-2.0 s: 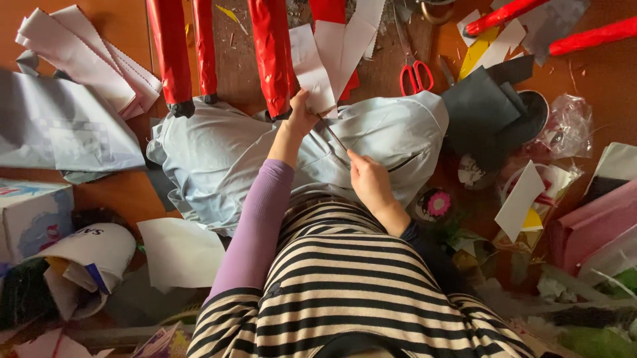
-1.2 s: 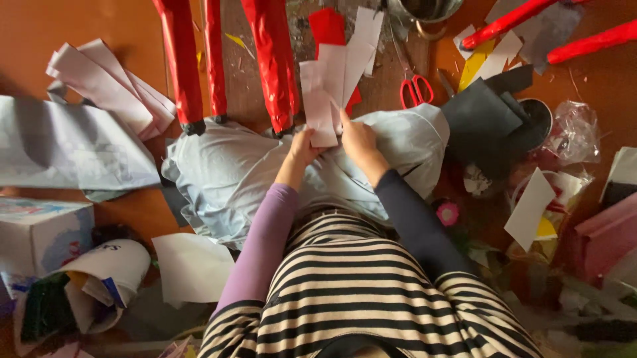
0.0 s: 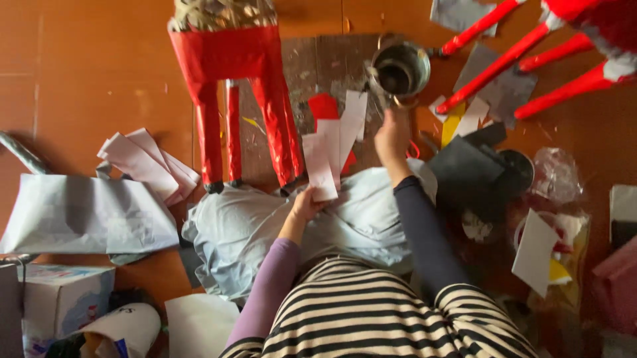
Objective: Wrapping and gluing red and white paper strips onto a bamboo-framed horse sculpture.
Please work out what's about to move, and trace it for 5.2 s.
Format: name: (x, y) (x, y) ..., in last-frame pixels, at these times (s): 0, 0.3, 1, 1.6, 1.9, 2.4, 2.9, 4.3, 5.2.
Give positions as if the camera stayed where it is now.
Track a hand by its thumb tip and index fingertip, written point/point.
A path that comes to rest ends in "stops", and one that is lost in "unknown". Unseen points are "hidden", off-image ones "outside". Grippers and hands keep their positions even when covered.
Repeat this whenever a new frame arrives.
red paper-covered bamboo horse: (227, 50) (227, 50) (227, 50) (227, 50) (227, 50) (227, 50) (219, 6) (222, 22) (240, 39)
thin glue brush: (378, 89) (395, 85) stops
red paper strip with white back: (318, 166) (317, 163) (318, 168) (264, 76) (230, 3) (231, 10) (236, 15) (230, 23) (223, 29)
stack of white paper strips: (329, 154) (327, 140) (322, 146) stops
left hand: (315, 181)/(324, 179) (313, 179)/(323, 176) (315, 182)/(313, 174) (188, 93)/(191, 89) (148, 5)/(165, 20) (163, 10)/(173, 24) (178, 20)/(186, 29) (179, 23)/(202, 23) (298, 176)/(308, 179)
right hand: (387, 122)/(386, 111) (340, 173)/(336, 168) (325, 179)/(327, 174) (322, 79)/(317, 69) outside/(290, 14) (287, 3)/(282, 20) (285, 12)/(284, 27) (273, 25)/outside (321, 167)/(323, 169)

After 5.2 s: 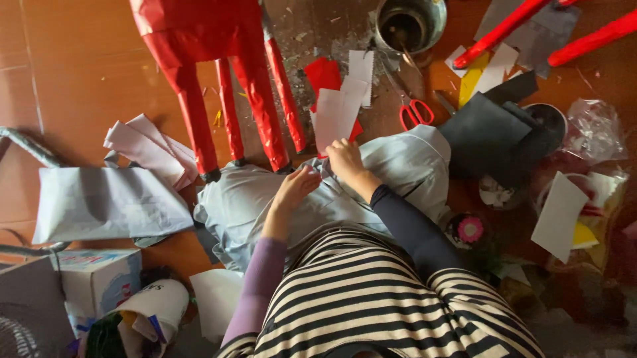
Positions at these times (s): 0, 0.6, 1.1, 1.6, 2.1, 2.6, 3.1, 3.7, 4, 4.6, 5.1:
thin glue brush: (406, 53) (413, 49) (411, 42) (364, 99) (331, 124) (352, 173) (358, 177) (359, 185) (366, 180) (322, 120) (342, 121)
red paper strip with white back: (329, 119) (332, 140) (332, 139) (326, 138) (333, 141) (330, 133) (335, 133) (333, 130) (332, 131) stops
stack of white paper strips: (331, 124) (340, 144) (341, 143) (331, 145) (338, 143) (335, 133) (343, 133) (344, 131) (343, 131) (335, 144) (344, 142)
left hand: (303, 166)/(314, 167) (331, 162)/(328, 156) (327, 160)/(327, 154) (333, 157)/(332, 148) (334, 164)/(336, 158) (324, 152)/(331, 148) (330, 154)/(334, 155) (328, 150)/(339, 148) (326, 151)/(333, 148) (327, 158)/(339, 158) (329, 158)/(337, 155)
right hand: (327, 154)/(330, 155) (419, 47)/(419, 48) (435, 58)/(429, 56) (393, 124)/(383, 123) (355, 147)/(345, 135) (379, 193)/(373, 186) (383, 199)/(378, 189) (384, 204)/(379, 198) (389, 201)/(386, 185) (340, 143)/(333, 129) (357, 143)/(350, 129)

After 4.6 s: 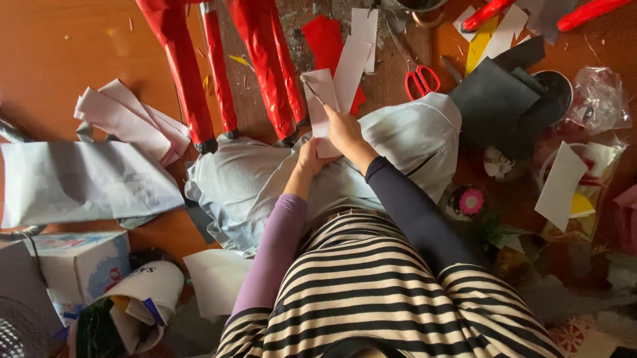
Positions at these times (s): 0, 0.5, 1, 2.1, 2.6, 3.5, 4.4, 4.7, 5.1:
red paper-covered bamboo horse: (249, 20) (249, 20) (249, 20) (249, 20) (249, 20) (249, 20) outside outside outside
thin glue brush: (315, 94) (336, 96) (329, 96) (435, 5) stops
red paper strip with white back: (321, 111) (325, 112) (324, 113) (322, 110) (336, 108) outside outside outside outside
left hand: (319, 136)/(331, 135) (320, 135)/(329, 133) (320, 135)/(330, 132) (318, 131)/(330, 125) (324, 134)/(318, 121) outside outside outside outside
right hand: (333, 120)/(326, 104) (352, 121)/(345, 105) (350, 125)/(343, 109) (345, 135)/(337, 121) (348, 128)/(348, 124) outside outside outside outside

